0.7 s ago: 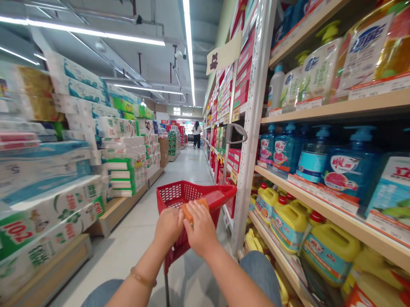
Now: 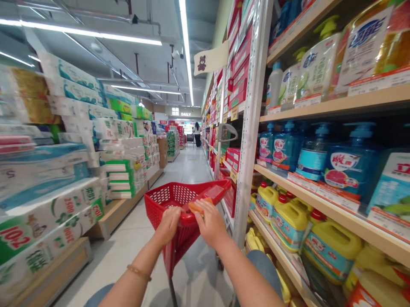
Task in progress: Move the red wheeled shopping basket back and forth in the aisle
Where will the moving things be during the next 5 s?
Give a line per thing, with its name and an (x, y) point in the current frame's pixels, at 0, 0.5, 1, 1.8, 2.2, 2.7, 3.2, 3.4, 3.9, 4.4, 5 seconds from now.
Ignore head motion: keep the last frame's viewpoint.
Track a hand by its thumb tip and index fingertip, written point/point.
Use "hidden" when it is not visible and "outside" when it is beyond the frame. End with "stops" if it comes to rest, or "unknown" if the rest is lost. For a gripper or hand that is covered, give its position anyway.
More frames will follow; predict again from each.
red wheeled shopping basket: (184, 217) (181, 220) (181, 221) (180, 225) (180, 227) (182, 230) (184, 228) (186, 226) (190, 222) (192, 220) (192, 219)
orange cleaning cloth: (199, 206) (196, 210) (202, 210) (218, 209) (208, 213) (195, 220) (192, 220) (200, 215) (187, 220) (182, 225) (187, 226)
left hand: (179, 211)/(185, 214) (183, 216)/(189, 213) (192, 218)/(197, 213) (186, 222)/(187, 223) (182, 222)/(184, 226) (180, 227)/(178, 233) (178, 231)/(176, 235) (166, 234)/(161, 238) (169, 236)/(166, 242) (168, 241)/(167, 247) (173, 246)/(171, 254)
right hand: (197, 213)/(194, 202) (192, 216)/(189, 207) (193, 219)/(193, 209) (209, 216)/(209, 207) (199, 221)/(200, 211) (184, 232)/(186, 218) (183, 231)/(186, 217) (193, 225)/(194, 214) (181, 230)/(181, 220) (177, 235)/(176, 224) (184, 234)/(182, 225)

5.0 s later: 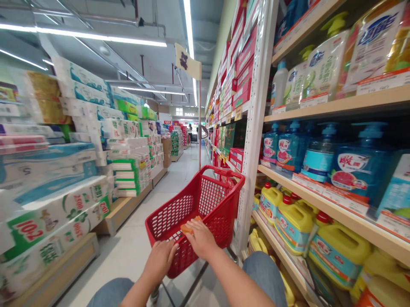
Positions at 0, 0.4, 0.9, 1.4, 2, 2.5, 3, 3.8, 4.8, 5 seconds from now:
red wheeled shopping basket: (195, 218) (194, 217) (192, 214) (196, 213) (195, 211) (194, 212) (193, 211) (188, 213) (182, 216) (182, 216)
orange cleaning cloth: (190, 225) (183, 232) (196, 223) (210, 225) (212, 227) (220, 226) (225, 226) (211, 232) (221, 224) (206, 221)
left hand: (177, 244)/(175, 252) (176, 245)/(176, 250) (177, 242)/(174, 245) (182, 237)/(180, 241) (189, 236)/(189, 241) (196, 242)/(195, 242) (201, 241)/(198, 239) (199, 230)/(197, 228) (188, 220)/(186, 221) (192, 221)/(191, 221)
right hand: (188, 234)/(185, 224) (177, 243)/(176, 230) (188, 235)/(188, 224) (204, 234)/(204, 224) (205, 237)/(206, 224) (214, 234)/(214, 223) (220, 232)/(219, 221) (205, 241)/(206, 226) (214, 228)/(217, 219) (200, 228)/(202, 216)

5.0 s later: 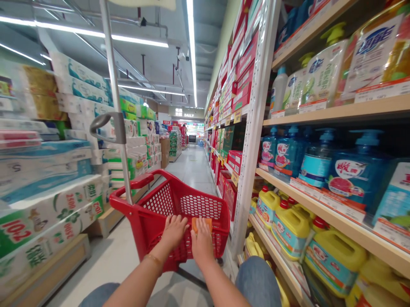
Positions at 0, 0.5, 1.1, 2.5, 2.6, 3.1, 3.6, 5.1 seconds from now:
red wheeled shopping basket: (177, 219) (179, 223) (186, 222) (183, 223) (183, 222) (187, 221) (189, 219) (197, 213)
orange cleaning cloth: (202, 224) (218, 222) (209, 216) (186, 214) (190, 214) (197, 213) (205, 211) (196, 208)
left hand: (187, 224)/(186, 224) (180, 219)/(178, 221) (178, 215)/(174, 217) (173, 214)/(171, 217) (173, 214)/(171, 217) (182, 214)/(181, 218) (170, 213)/(161, 209) (181, 216)/(177, 213)
right hand: (195, 231)/(198, 219) (210, 223)/(213, 215) (202, 220)/(205, 212) (181, 219)/(181, 209) (185, 218)/(185, 208) (193, 218)/(193, 207) (200, 214)/(201, 206) (188, 214)/(193, 203)

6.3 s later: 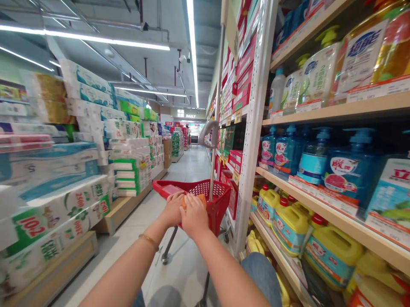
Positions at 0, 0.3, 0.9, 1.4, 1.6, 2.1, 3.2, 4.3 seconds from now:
red wheeled shopping basket: (197, 210) (194, 210) (187, 211) (190, 211) (192, 213) (195, 212) (201, 212) (192, 214)
orange cleaning cloth: (193, 201) (199, 204) (202, 202) (204, 200) (194, 200) (199, 198) (194, 203) (205, 206)
left hand: (189, 208)/(191, 202) (187, 206)/(188, 196) (179, 203)/(177, 190) (177, 195)/(177, 194) (181, 199)/(182, 198) (184, 201)/(182, 205) (181, 202)/(181, 211) (194, 207)/(198, 209)
right hand: (182, 207)/(184, 195) (194, 210)/(192, 199) (194, 205)/(194, 197) (194, 204)/(197, 194) (182, 208)/(186, 194) (187, 203)/(191, 192) (186, 210)/(187, 199) (196, 211)/(197, 202)

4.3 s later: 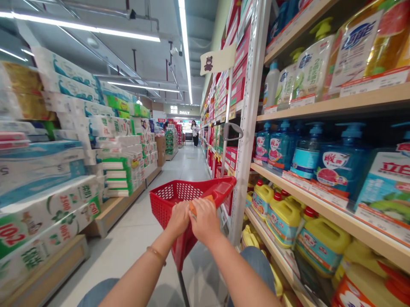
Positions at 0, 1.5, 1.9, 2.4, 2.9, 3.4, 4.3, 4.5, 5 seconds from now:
red wheeled shopping basket: (187, 214) (180, 225) (179, 224) (181, 223) (185, 222) (189, 221) (191, 217) stops
orange cleaning cloth: (201, 205) (212, 205) (217, 201) (211, 204) (203, 207) (199, 211) (187, 225) (196, 217) (202, 219)
left hand: (189, 207)/(193, 208) (187, 215)/(185, 220) (182, 217)/(180, 224) (168, 224)/(165, 232) (174, 227)/(171, 234) (168, 233)/(163, 242) (178, 243)/(175, 254) (173, 246)/(169, 250) (175, 239)/(170, 243)
right hand: (191, 211)/(192, 201) (202, 213)/(202, 202) (210, 205)/(210, 197) (203, 209)/(203, 201) (196, 213)/(197, 206) (192, 217)/(193, 209) (182, 232)/(181, 224) (193, 219)/(191, 214) (197, 221)/(196, 216)

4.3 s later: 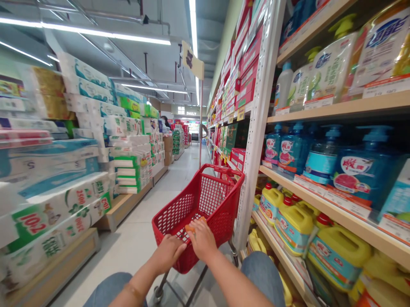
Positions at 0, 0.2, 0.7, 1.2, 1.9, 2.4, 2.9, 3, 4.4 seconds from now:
red wheeled shopping basket: (199, 217) (199, 216) (199, 214) (199, 211) (197, 210) (194, 212) (191, 212) (190, 212) (180, 217)
orange cleaning cloth: (195, 224) (204, 217) (210, 219) (208, 226) (214, 228) (219, 226) (219, 226) (215, 230) (215, 232)
left hand: (187, 242)/(183, 252) (182, 244)/(177, 248) (183, 238)/(178, 241) (183, 234)/(178, 237) (197, 236)/(193, 241) (202, 241)/(198, 243) (202, 241)/(197, 235) (204, 241)/(199, 236) (186, 225)/(183, 225)
right hand: (191, 231)/(189, 223) (201, 219)/(199, 214) (206, 221)/(204, 216) (205, 235)/(203, 225) (208, 231)/(207, 223) (215, 230)/(214, 222) (215, 231)/(214, 221) (211, 235)/(210, 224) (211, 242)/(212, 226)

